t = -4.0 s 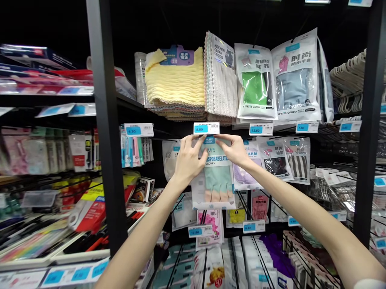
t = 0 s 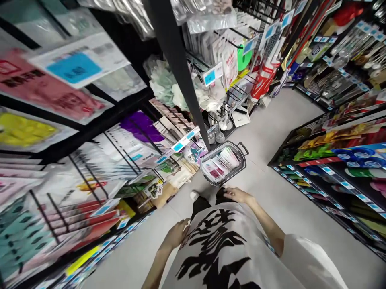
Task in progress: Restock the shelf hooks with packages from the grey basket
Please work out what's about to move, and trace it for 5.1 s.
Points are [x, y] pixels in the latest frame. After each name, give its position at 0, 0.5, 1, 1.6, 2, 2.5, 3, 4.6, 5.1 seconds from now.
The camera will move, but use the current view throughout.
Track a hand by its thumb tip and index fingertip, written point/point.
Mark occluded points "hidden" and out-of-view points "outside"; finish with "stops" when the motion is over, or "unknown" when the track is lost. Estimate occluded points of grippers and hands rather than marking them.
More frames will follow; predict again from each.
pink sleeve covers package: hidden hidden [215, 169] [217, 166] [216, 170] [220, 170] [224, 168] [168, 178] [151, 186]
left hand: [188, 225]/[191, 220] [209, 208]/[210, 208] [213, 179]/[212, 180] [213, 175]/[211, 175] [213, 179]/[211, 181] [215, 179]/[213, 180] [214, 171]/[212, 171] [152, 203]/[141, 191] [112, 215]/[113, 196]

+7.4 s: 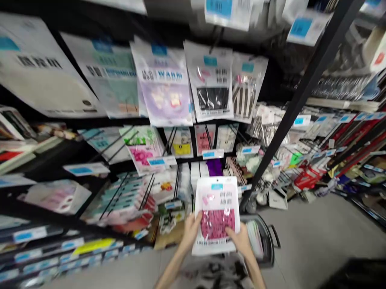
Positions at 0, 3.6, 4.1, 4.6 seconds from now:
pink sleeve covers package: [217, 215] [212, 85] stops
left hand: [203, 213]/[204, 220] [230, 88]/[222, 65] [229, 102]/[225, 77] [224, 111]/[223, 89]

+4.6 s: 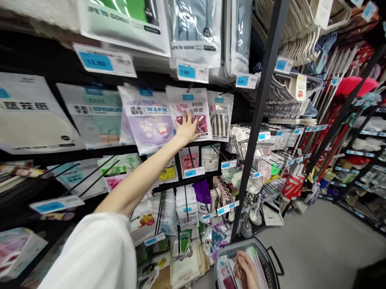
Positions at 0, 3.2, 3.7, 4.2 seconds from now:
left hand: [202, 133]/[199, 116] outside outside outside

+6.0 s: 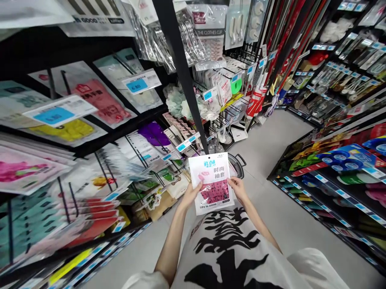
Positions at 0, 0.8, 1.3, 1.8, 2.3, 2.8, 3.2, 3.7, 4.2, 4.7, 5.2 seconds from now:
pink sleeve covers package: [211, 183] [204, 189] [207, 191] [209, 188] [207, 189] [212, 177] [213, 175] [217, 174] stops
left hand: [202, 182]/[204, 179] [187, 185]/[192, 188] [191, 186]/[196, 190] [192, 183]/[197, 183] [195, 184]/[198, 182] [202, 188]/[202, 179] [205, 187]/[203, 181] [208, 185]/[206, 179] [212, 186]/[208, 179] stops
right hand: [227, 180]/[227, 183] [224, 182]/[227, 189] [226, 178]/[226, 182] [226, 175]/[226, 179] [223, 174]/[222, 176] [229, 170]/[229, 174] [230, 170]/[229, 172] [232, 170]/[232, 173] [230, 171]/[228, 170] [223, 179]/[225, 173] [222, 185]/[224, 173]

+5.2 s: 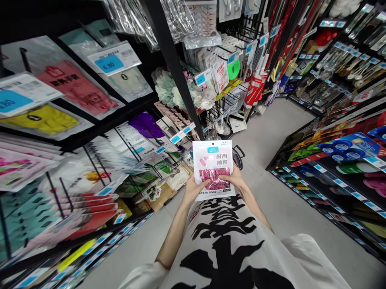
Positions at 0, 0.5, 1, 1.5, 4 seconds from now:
pink sleeve covers package: [213, 169] [215, 166] [198, 170] [205, 166] hidden
left hand: [211, 180]/[205, 171] [211, 175]/[205, 163] unknown
right hand: [219, 177]/[221, 165] [220, 170]/[222, 161] [207, 189]/[201, 180] [211, 185]/[208, 166] unknown

